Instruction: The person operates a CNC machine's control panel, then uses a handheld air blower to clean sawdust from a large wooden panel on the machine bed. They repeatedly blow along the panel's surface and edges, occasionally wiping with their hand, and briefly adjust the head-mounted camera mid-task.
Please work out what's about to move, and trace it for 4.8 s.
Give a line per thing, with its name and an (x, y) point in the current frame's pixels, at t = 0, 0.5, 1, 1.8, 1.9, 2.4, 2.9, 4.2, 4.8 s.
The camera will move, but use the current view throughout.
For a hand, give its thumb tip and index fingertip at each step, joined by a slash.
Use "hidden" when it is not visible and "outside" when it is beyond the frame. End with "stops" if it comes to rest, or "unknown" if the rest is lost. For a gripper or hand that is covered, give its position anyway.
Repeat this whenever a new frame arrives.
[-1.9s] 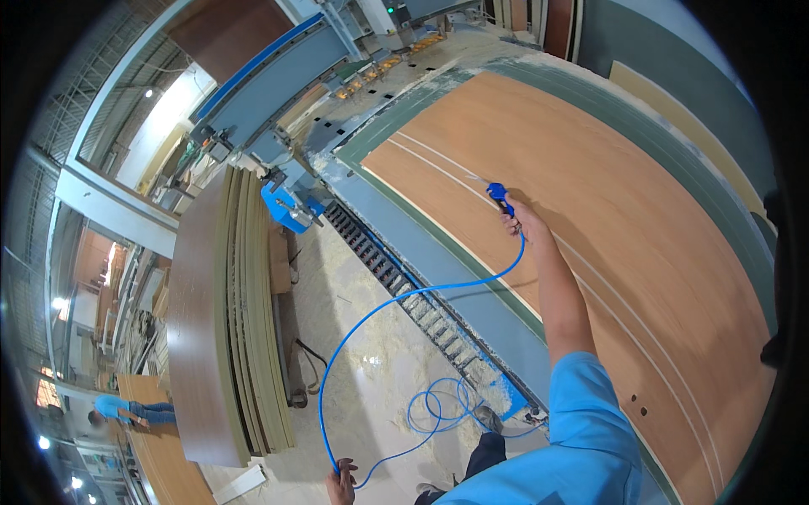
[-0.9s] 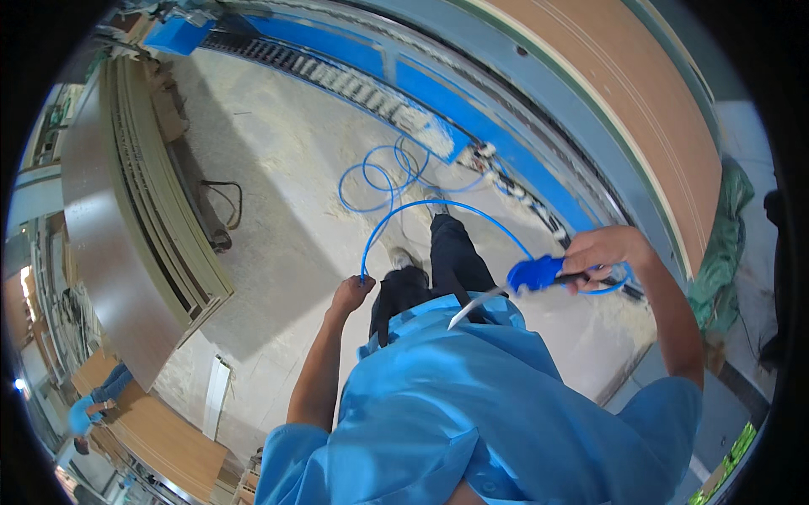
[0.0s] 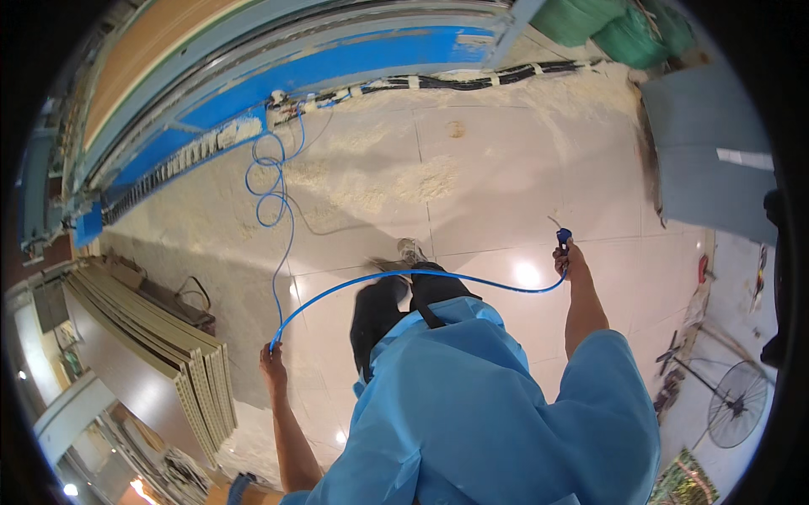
blue air blow gun: (564, 242) (556, 286) (602, 323) (626, 241) (629, 237) (611, 191) (570, 183) (571, 270) (542, 388)
long blue air hose: (379, 275) (430, 251) (497, 317) (545, 262) (548, 247) (549, 263) (586, 315) (605, 359) (592, 396)
left hand: (275, 344)/(278, 343) (345, 344)/(348, 343) (413, 399)/(415, 403) (481, 373)/(479, 384) (491, 367)/(489, 377) (506, 403)/(508, 409) (605, 436)/(605, 440) (666, 365)/(667, 362) (623, 403)/(622, 399)
right hand: (570, 235)/(559, 249) (562, 280)/(549, 290) (607, 322)/(598, 326) (628, 240)/(622, 243) (632, 234)/(624, 236) (614, 190)/(608, 198) (571, 178)/(572, 193) (571, 269)/(583, 272) (551, 386)/(547, 373)

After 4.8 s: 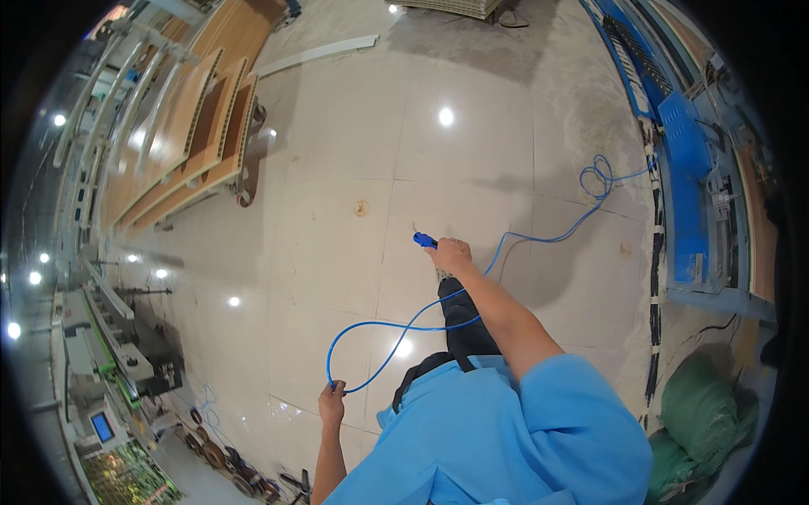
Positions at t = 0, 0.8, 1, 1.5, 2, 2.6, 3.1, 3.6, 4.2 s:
blue air blow gun: (426, 240) (516, 199) (474, 171) (409, 113) (494, 103) (474, 35) (410, 96) (420, 197) (436, 216)
long blue air hose: (379, 323) (355, 211) (353, 178) (333, 120) (383, 68) (380, 73) (451, 93) (505, 269) (454, 265)
left hand: (340, 383)/(342, 385) (271, 205)/(276, 208) (279, 171)/(284, 176) (270, 98)/(275, 105) (318, 43)/(319, 49) (346, 70)/(349, 72) (355, 104)/(358, 108) (348, 140)/(347, 142) (377, 192)/(377, 191)
right hand: (428, 251)/(443, 252) (507, 197)/(519, 203) (468, 170)/(480, 176) (406, 108)/(416, 112) (485, 92)/(494, 99) (470, 15)/(454, 31) (415, 68)/(406, 86) (419, 187)/(414, 205) (426, 204)/(439, 218)

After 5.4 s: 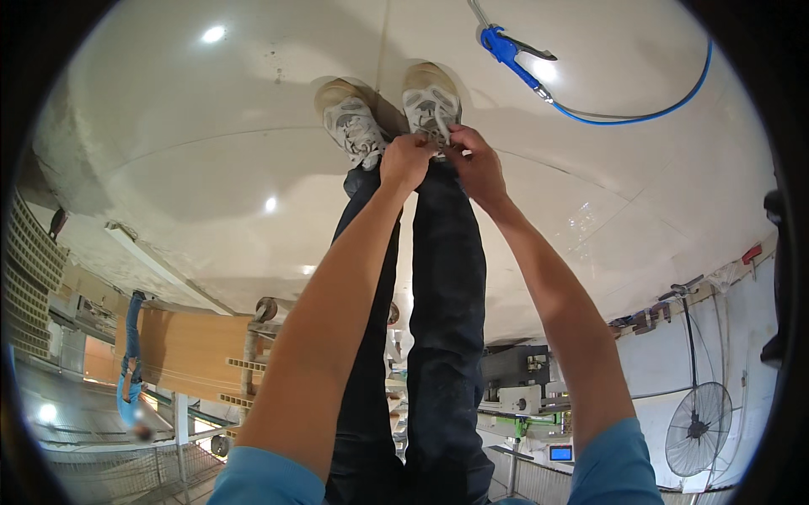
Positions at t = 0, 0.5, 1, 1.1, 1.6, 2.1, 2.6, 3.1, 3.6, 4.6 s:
blue air blow gun: (507, 50) (507, 50) (507, 50) (507, 50) (507, 50) (503, 74) hidden hidden hidden hidden
left hand: (435, 147)/(428, 150) (429, 154)/(426, 147) (422, 152)/(416, 146) (427, 160)/(422, 155) (424, 165)/(421, 161) (331, 211)/(329, 206) (295, 334)/(290, 296) unknown
right hand: (447, 143)/(450, 138) (435, 142)/(437, 136) (431, 156)/(432, 157) (433, 155)/(432, 158) (448, 137)/(461, 126) (525, 106)/(528, 74) (677, 463)/(546, 410) unknown

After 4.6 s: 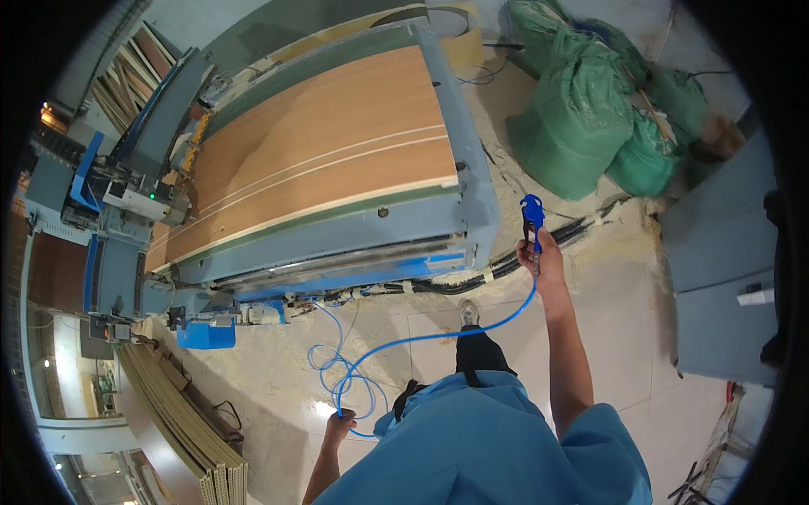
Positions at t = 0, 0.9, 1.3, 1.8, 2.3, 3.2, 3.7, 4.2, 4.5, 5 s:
blue air blow gun: (532, 218) (495, 168) (469, 159) (415, 160) (355, 160) (481, 108) (473, 66) (417, 63) (385, 73) (472, 65)
long blue air hose: (404, 341) (407, 312) (392, 293) (380, 273) (354, 251) (415, 216) (440, 176) (434, 169) (425, 160) (457, 196)
left hand: (353, 414)/(355, 415) (407, 174)/(396, 159) (383, 170)/(377, 158) (360, 174)/(353, 166) (298, 206)/(282, 207) (393, 169)/(381, 154) (437, 154)/(425, 139) stops
right hand: (541, 231)/(528, 230) (513, 176)/(504, 187) (490, 165)/(482, 177) (435, 162)/(431, 175) (370, 161)/(367, 172) (488, 113)/(477, 115) (479, 66)/(469, 69) (420, 60)/(416, 64) (389, 68)/(388, 73) (474, 62)/(472, 68)

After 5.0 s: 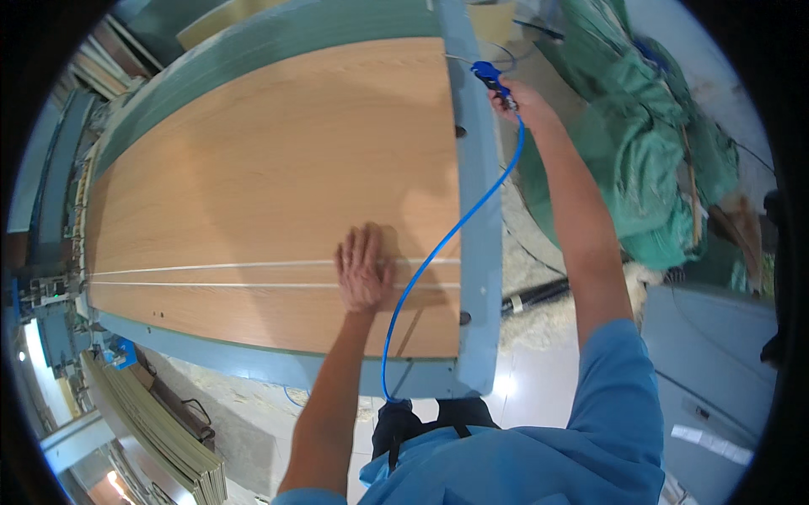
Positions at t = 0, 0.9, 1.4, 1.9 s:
blue air blow gun: (490, 78) (359, 364) (287, 260) (196, 236)
long blue air hose: (411, 284) (323, 437) (267, 425) (183, 383)
left hand: (390, 261)/(375, 230) (379, 446)/(405, 440) (273, 466)/(272, 465) (236, 465)/(244, 470)
right hand: (496, 74)/(490, 84) (373, 366)/(366, 377) (295, 254)/(282, 268) (200, 230)/(199, 242)

